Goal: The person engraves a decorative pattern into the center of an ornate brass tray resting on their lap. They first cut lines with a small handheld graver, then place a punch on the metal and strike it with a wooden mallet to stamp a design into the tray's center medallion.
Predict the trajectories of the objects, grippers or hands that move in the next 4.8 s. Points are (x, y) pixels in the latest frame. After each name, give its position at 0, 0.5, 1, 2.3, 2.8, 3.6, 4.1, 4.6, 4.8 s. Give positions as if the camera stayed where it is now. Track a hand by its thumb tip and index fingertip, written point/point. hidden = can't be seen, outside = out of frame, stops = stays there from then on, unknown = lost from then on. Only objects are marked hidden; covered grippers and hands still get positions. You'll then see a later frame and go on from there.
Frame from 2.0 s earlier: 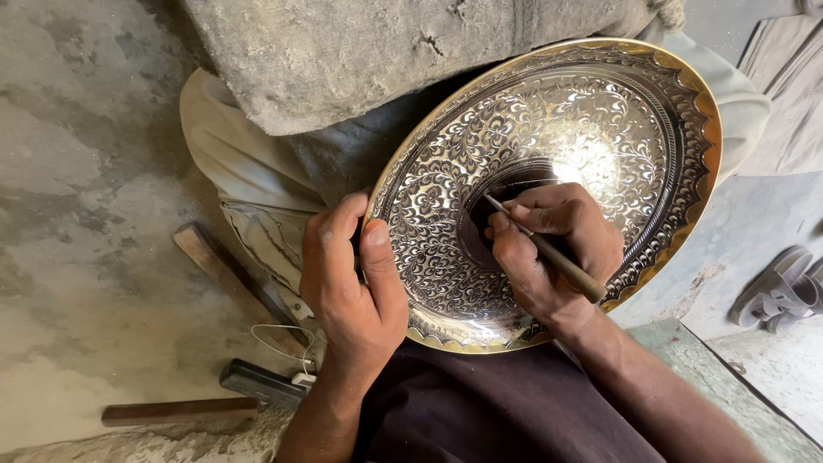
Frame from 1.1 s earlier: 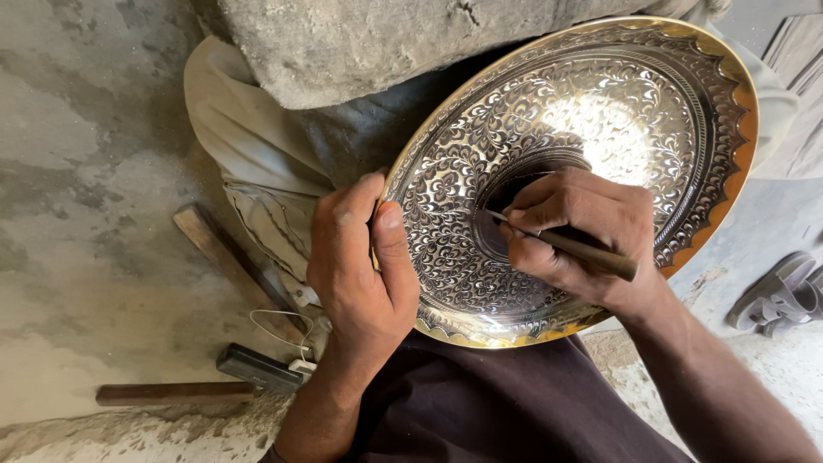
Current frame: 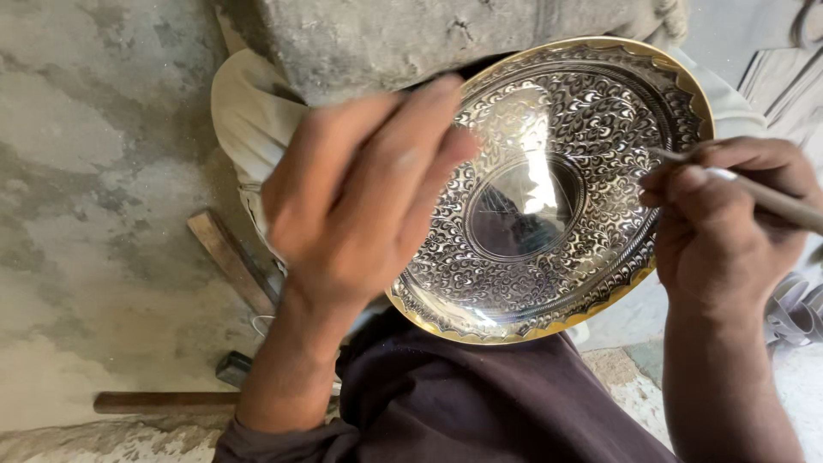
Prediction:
ornate engraved brass tray: (534, 199) (535, 196) (536, 189) (557, 207) (616, 255) (569, 232) (566, 219) stops
wooden-handled graver: (752, 190) (567, 225) (569, 221) (587, 228) (814, 288) (555, 275) (554, 274) (557, 273) (561, 275)
left hand: (464, 141)/(438, 90) (388, 206)/(372, 172) (391, 205)/(378, 173) (399, 213)/(386, 179) (449, 180)/(430, 136) (403, 228)/(386, 189) (404, 222)/(389, 183) stops
right hand: (688, 169)/(692, 181) (517, 203)/(537, 198) (520, 200)/(535, 195) (534, 230)/(548, 224) (760, 258)/(769, 265) (519, 253)/(537, 248) (514, 257)/(532, 248) (514, 267)/(526, 254) (513, 270)/(526, 256)

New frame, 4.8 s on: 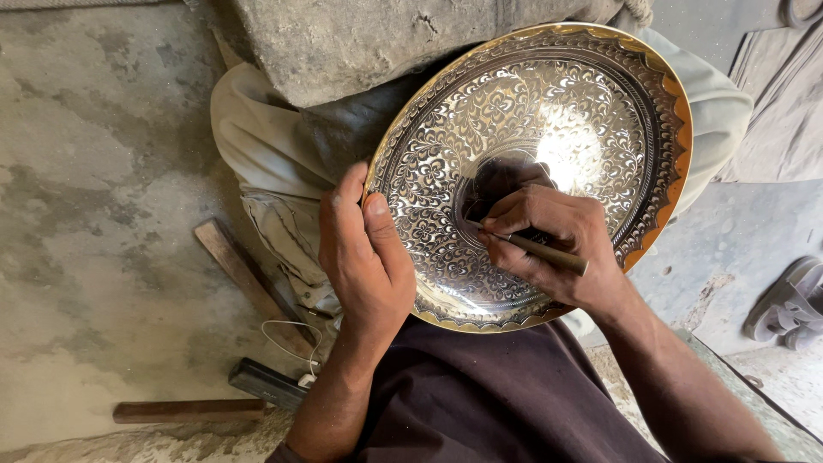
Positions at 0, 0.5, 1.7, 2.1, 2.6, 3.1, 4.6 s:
ornate engraved brass tray: (521, 186) (524, 191) (534, 217) (503, 193) (531, 202) (527, 189) (529, 177)
wooden-handled graver: (529, 246) (551, 239) (732, 323) (751, 284) (580, 216) (539, 206) (536, 212)
left hand: (377, 198)/(363, 165) (378, 196)/(367, 163) (442, 95)/(416, 79) (416, 301)/(384, 275) (391, 184)/(370, 146) (383, 178)/(375, 148) (385, 179)/(379, 152)
right hand: (484, 245)/(495, 230) (512, 241)/(515, 231) (713, 296)/(716, 304) (727, 261)/(741, 260) (558, 211)/(560, 197) (517, 185)/(523, 180) (502, 205)/(508, 194)

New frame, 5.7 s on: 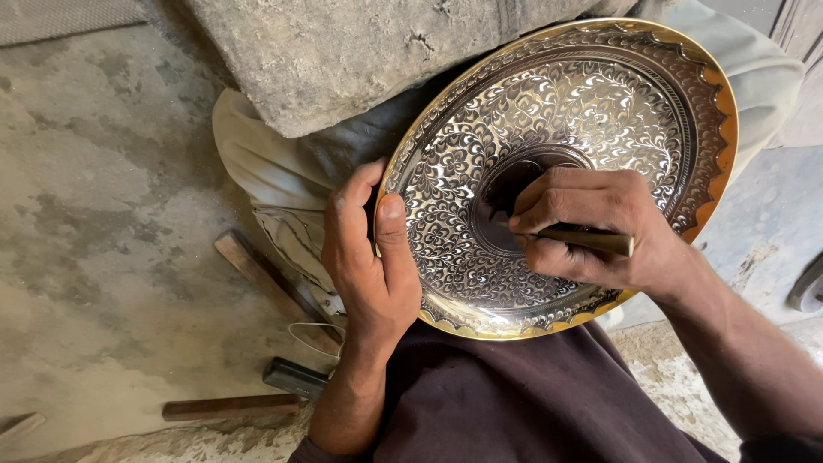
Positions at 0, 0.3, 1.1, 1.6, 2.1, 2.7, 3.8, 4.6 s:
ornate engraved brass tray: (544, 190) (543, 192) (549, 193) (553, 198) (553, 204) (552, 201) (546, 188) (544, 189)
wooden-handled graver: (568, 234) (573, 242) (585, 264) (590, 267) outside (611, 220) (561, 224) (561, 225)
left hand: (390, 201)/(384, 172) (388, 202)/(375, 173) (389, 205)/(372, 169) (391, 206)/(376, 167) (398, 201)/(384, 162) (393, 209)/(380, 171) (389, 214)/(378, 185) (390, 220)/(378, 184)
right hand: (524, 254)/(525, 232) (526, 262)/(527, 240) (543, 271)/(540, 266) (549, 281)/(548, 274) (813, 197)/(820, 189) (579, 213)/(582, 199) (521, 199)/(538, 195) (511, 223)/(526, 206)

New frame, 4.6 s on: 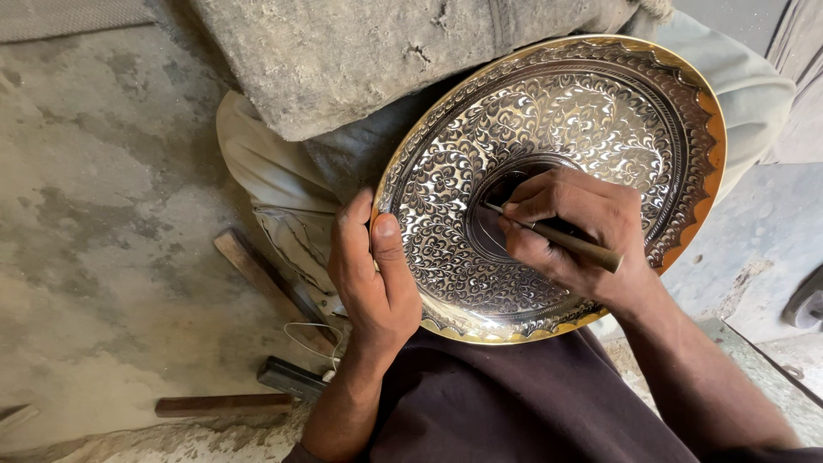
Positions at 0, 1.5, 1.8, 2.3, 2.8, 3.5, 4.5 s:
ornate engraved brass tray: (538, 199) (540, 202) (542, 202) (543, 204) (541, 212) (541, 208) (523, 208)
wooden-handled graver: (553, 235) (575, 258) (582, 265) (584, 265) (764, 194) (796, 225) (788, 220)
left hand: (386, 224)/(376, 190) (385, 224)/(379, 198) (385, 225)/(375, 193) (383, 217)/(374, 188) (384, 194)/(358, 154) (367, 202)/(341, 164) (370, 195)/(341, 136)
right hand: (504, 231)/(520, 216) (525, 271)/(534, 257) (529, 275)/(538, 264) (548, 280)/(549, 263) (709, 176)/(705, 170) (790, 176)/(789, 188) (793, 171)/(793, 171)

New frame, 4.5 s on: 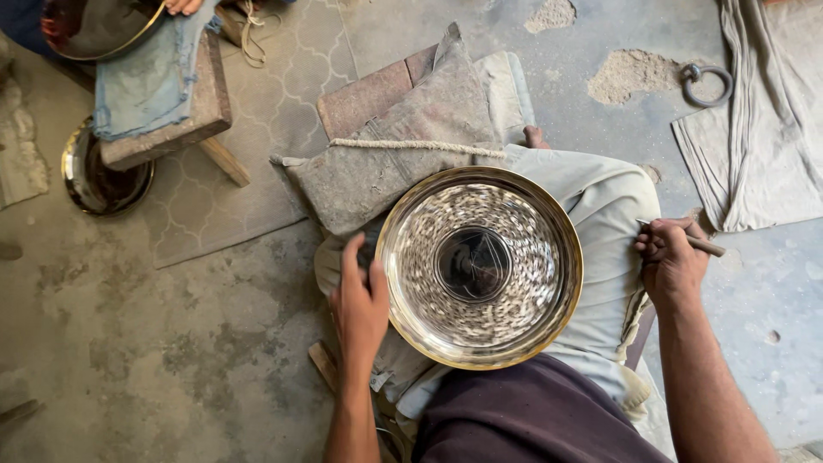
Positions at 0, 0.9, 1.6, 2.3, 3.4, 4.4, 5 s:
ornate engraved brass tray: (477, 266) (471, 258) (468, 254) (464, 255) (464, 253) (460, 252) (468, 251)
wooden-handled graver: (683, 238) (495, 254) (491, 267) (488, 280) (495, 286) (531, 267) (488, 259)
left hand: (378, 267)/(362, 240) (387, 270)/(386, 257) (387, 272)/(387, 258) (388, 274)/(388, 261) (392, 274)/(388, 263) (390, 279)/(366, 265) (401, 293)/(390, 279)
right hand: (657, 206)/(659, 207) (471, 250)/(485, 248) (469, 263)/(481, 259) (462, 285)/(470, 276) (473, 304)/(477, 292) (513, 269)/(509, 261) (469, 262)/(475, 255)

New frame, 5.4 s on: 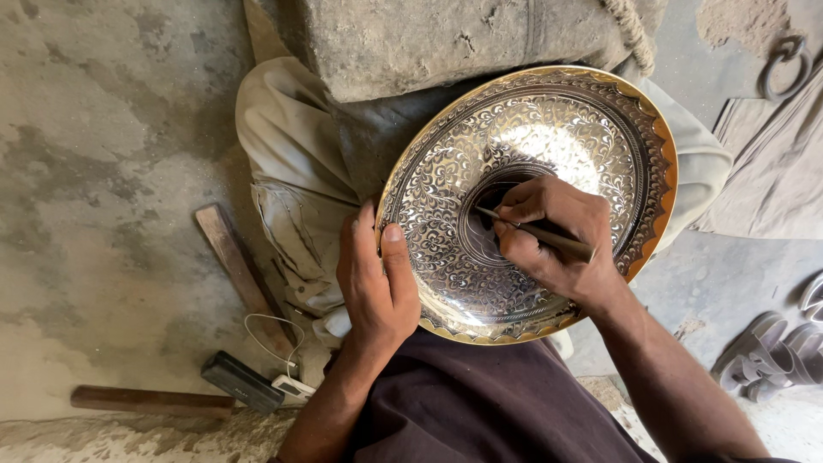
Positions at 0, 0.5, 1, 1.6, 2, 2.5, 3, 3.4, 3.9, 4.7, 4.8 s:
wooden-handled graver: (536, 233) (540, 232) (548, 231) (552, 230) (559, 255) (529, 265) (527, 266) (531, 264) (747, 273) (682, 292) (680, 295)
left hand: (394, 230)/(384, 199) (394, 232)/(384, 200) (395, 231)/(383, 200) (394, 232)/(379, 200) (407, 170)/(390, 145) (407, 170)/(393, 145) (406, 168)/(392, 143) (405, 165)/(395, 142) (353, 234)/(335, 198) (379, 228)/(346, 192) (397, 251)/(359, 218)
right hand: (504, 226)/(510, 220) (503, 242)/(514, 229) (510, 257)/(517, 245) (534, 253)/(525, 241) (535, 250)/(525, 241) (516, 255)/(515, 244) (509, 257)/(502, 253) (508, 267)/(506, 256) (724, 253)/(725, 254) (679, 262)/(686, 255) (676, 267)/(681, 260)

